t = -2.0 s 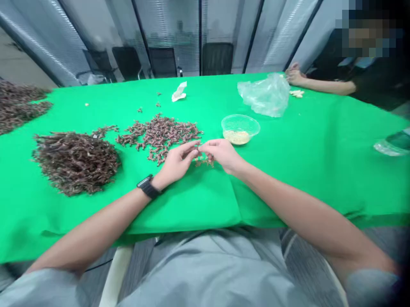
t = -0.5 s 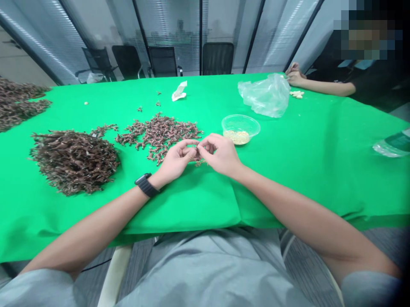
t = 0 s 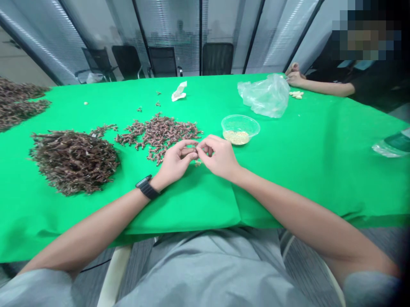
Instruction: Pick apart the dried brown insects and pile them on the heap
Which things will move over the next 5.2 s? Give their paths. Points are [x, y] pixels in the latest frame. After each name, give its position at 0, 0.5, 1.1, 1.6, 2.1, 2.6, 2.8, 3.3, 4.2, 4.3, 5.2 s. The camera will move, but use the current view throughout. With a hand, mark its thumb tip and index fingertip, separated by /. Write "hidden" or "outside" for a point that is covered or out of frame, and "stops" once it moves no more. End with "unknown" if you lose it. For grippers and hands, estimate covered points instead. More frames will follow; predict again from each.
left hand: [201, 154]/[199, 145] [192, 154]/[198, 142] [199, 153]/[197, 143] [193, 154]/[197, 142] [199, 154]/[198, 142] [196, 153]/[196, 141] [193, 155]/[197, 142] [198, 154]/[198, 142] [196, 153]/[196, 141] [195, 152]/[196, 140] [198, 155]/[198, 144]
right hand: [200, 150]/[200, 154] [193, 151]/[199, 154] [198, 148]/[199, 149] [191, 147]/[199, 153] [196, 147]/[198, 150] [197, 148]/[197, 151] [194, 147]/[198, 153] [197, 147]/[200, 149] [194, 146]/[197, 151] [195, 146]/[198, 150] [198, 151]/[197, 153]

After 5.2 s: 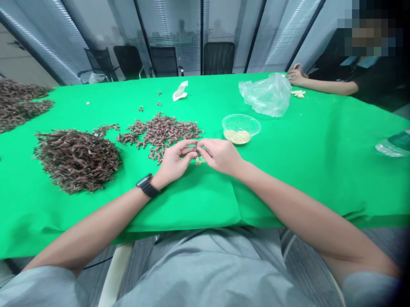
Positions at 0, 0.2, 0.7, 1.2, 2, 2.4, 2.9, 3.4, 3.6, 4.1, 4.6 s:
left hand: [199, 154]/[199, 143] [200, 154]/[200, 144] [194, 155]/[200, 144] [199, 157]/[207, 146] [199, 155]/[201, 146] [200, 155]/[203, 146] [198, 156]/[202, 148] [195, 149]/[195, 141] [196, 149]/[195, 141] [199, 154]/[199, 144] [195, 146]/[195, 139]
right hand: [199, 150]/[198, 152] [198, 146]/[199, 151] [186, 190]/[164, 178] [183, 194]/[160, 190] [187, 193]/[161, 181] [184, 192]/[162, 188] [187, 192]/[167, 190] [195, 158]/[189, 155] [198, 149]/[198, 150] [198, 148]/[198, 151] [198, 144]/[199, 144]

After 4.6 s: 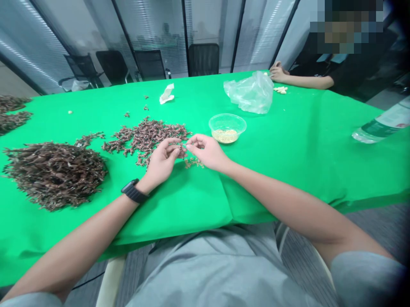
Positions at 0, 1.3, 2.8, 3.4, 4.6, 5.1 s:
left hand: [182, 149]/[182, 142] [178, 149]/[177, 146] [181, 146]/[179, 148] [187, 150]/[185, 150] [182, 145]/[180, 147] [184, 146]/[182, 149]
right hand: [185, 147]/[186, 146] [188, 164]/[189, 166] [188, 149]/[189, 151] [191, 151]/[190, 154] [192, 153]/[192, 156] [191, 150]/[191, 153]

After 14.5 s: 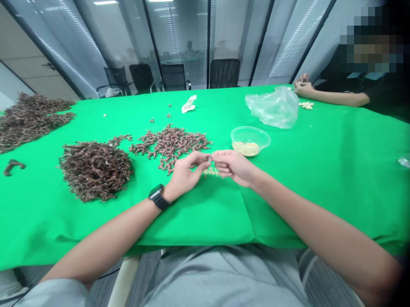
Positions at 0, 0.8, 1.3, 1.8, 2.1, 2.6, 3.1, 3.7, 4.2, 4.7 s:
left hand: [212, 165]/[209, 158] [212, 166]/[208, 159] [211, 159]/[208, 158] [209, 166]/[210, 159] [211, 161]/[208, 160] [209, 164]/[209, 158] [206, 159]/[201, 163] [207, 158]/[203, 163] [205, 158]/[205, 160] [206, 164]/[208, 164]
right hand: [209, 158]/[216, 162] [208, 156]/[216, 162] [211, 159]/[211, 159] [209, 158]/[219, 162] [210, 158]/[211, 159] [208, 157]/[212, 162] [203, 164]/[201, 166] [203, 165]/[203, 165] [205, 163]/[200, 160] [204, 164]/[198, 167]

